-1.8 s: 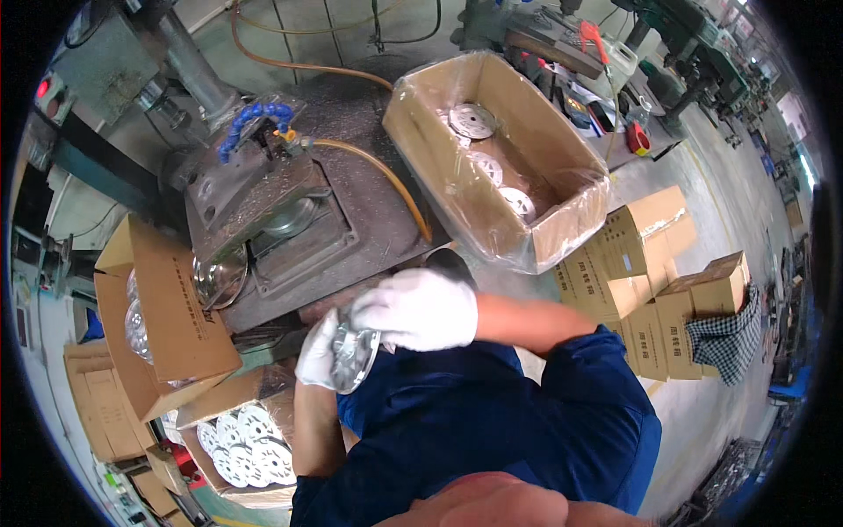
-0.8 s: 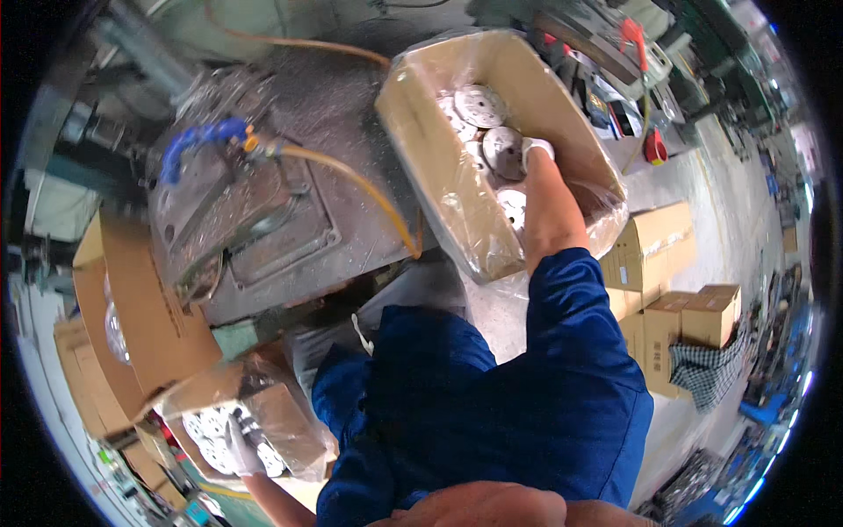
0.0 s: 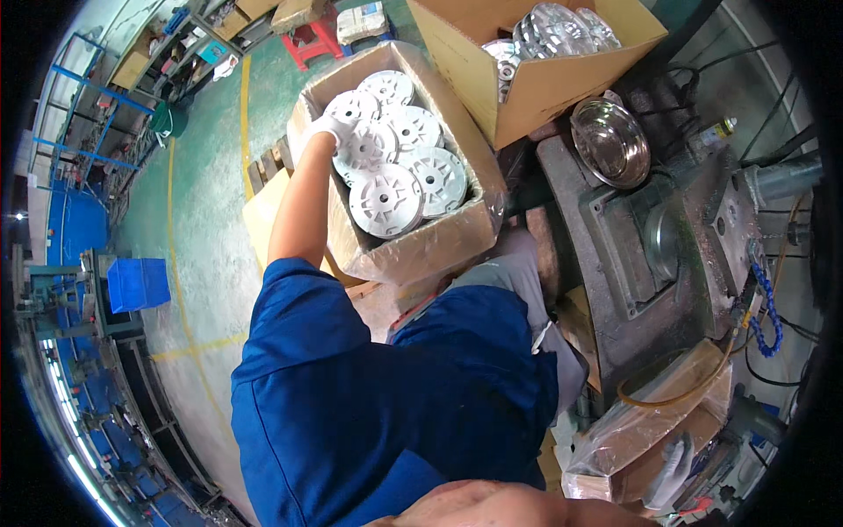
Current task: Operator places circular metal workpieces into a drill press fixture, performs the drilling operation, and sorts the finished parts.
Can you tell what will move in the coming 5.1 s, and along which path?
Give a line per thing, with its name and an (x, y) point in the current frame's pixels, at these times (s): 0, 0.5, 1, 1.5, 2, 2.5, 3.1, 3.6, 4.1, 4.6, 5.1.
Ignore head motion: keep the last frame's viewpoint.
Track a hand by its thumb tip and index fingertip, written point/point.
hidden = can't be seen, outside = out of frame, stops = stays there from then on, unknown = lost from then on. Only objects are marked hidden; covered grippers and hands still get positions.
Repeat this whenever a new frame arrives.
round silver metal disc: (365, 149) (378, 111) (592, 302) (642, 278) (711, 197) (717, 200) (718, 199) (712, 191) (714, 195) stops
left hand: (357, 121)/(331, 124) (376, 116)/(368, 109) (599, 293)/(619, 216) (662, 288)/(654, 235) (732, 204)/(724, 158) (736, 208)/(708, 144) (738, 198)/(709, 140) (731, 191)/(707, 144) stops
right hand: (684, 444)/(687, 433) (650, 413)/(653, 389) (632, 331)/(638, 310) (655, 325)/(664, 303) (592, 358)/(587, 346) (568, 374)/(562, 368) (560, 376)/(561, 370) (556, 372)/(558, 368) (548, 343)/(540, 340) stops

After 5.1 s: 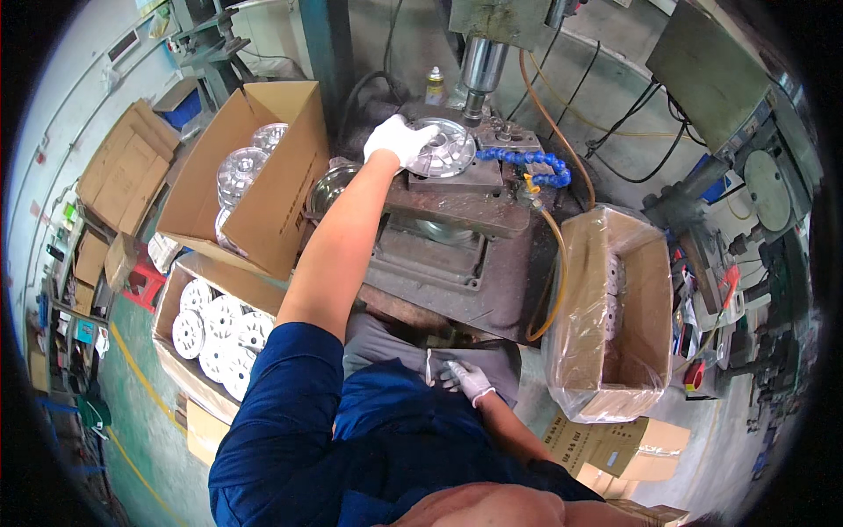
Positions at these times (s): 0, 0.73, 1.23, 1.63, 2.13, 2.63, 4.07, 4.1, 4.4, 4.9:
round silver metal disc: (439, 148) (437, 147) (436, 147) (383, 171) (510, 366) (605, 361) hidden hidden hidden hidden
round silver metal disc: (246, 376) (246, 376) (246, 376) (246, 376) (246, 376) hidden (239, 377) (238, 377) (220, 356) (381, 318)
right hand: (451, 364)/(445, 367) (454, 363)/(448, 365) (457, 361)/(450, 362) (454, 369)/(455, 364) (546, 371)/(557, 357) (621, 343)/(625, 338) (549, 348)/(555, 331) (542, 350)/(549, 331) (469, 372)/(463, 360) (429, 308)/(416, 296)

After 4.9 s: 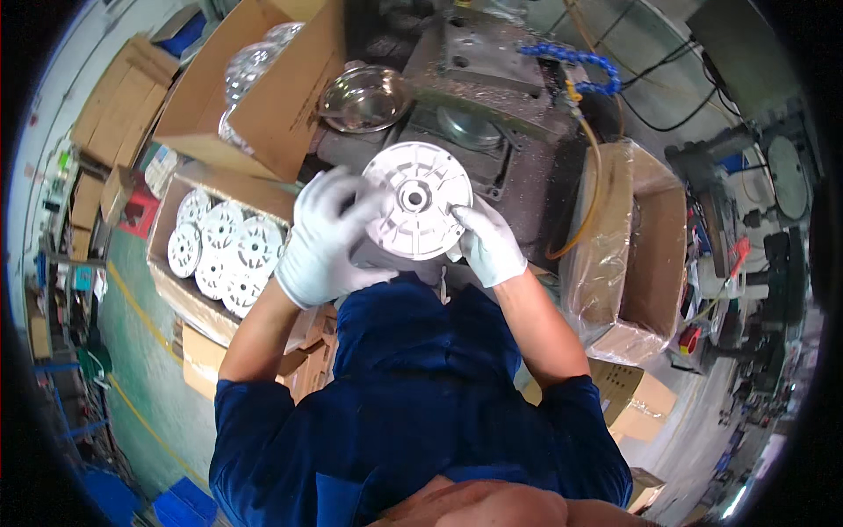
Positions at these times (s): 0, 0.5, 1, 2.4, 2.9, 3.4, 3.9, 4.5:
round silver metal disc: (415, 200) (475, 83) (501, 31) (492, 31) (491, 30) (487, 26) (491, 28) (500, 46)
left hand: (388, 262)/(385, 197) (441, 83)/(401, 59) (479, 30)/(434, 17) (474, 35)/(434, 33) (476, 33)/(437, 34) (474, 34)/(435, 32) (474, 33)/(434, 32) (460, 30)/(433, 37)
right hand: (458, 205)/(441, 192) (476, 219)/(463, 206) (486, 296)/(477, 294) (489, 293)/(485, 292) (478, 281)/(468, 283) stops

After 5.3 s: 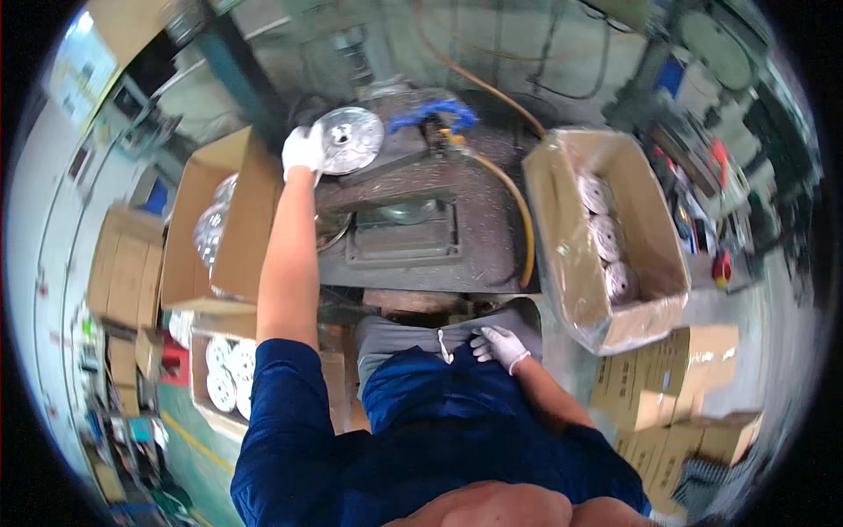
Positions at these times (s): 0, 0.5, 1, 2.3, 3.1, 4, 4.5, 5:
round silver metal disc: (345, 140) (410, 337) (614, 192) hidden hidden hidden hidden (590, 192)
round silver metal disc: (221, 389) (221, 389) (221, 389) (221, 389) (204, 367) (400, 277) (394, 268) (366, 139)
left hand: (318, 126)/(310, 135) (408, 294)/(422, 296) (346, 315)/(361, 329) (216, 399)/(226, 398) (207, 380)/(210, 377) (366, 280)/(369, 265) (385, 254)/(353, 243) (357, 123)/(327, 121)
right hand: (482, 329)/(475, 331) (459, 341)/(444, 322) (616, 191)/(621, 193) (611, 238)/(600, 237) (512, 301)/(506, 291) (424, 275)/(431, 248) (421, 255)/(412, 248) (475, 322)/(469, 323)

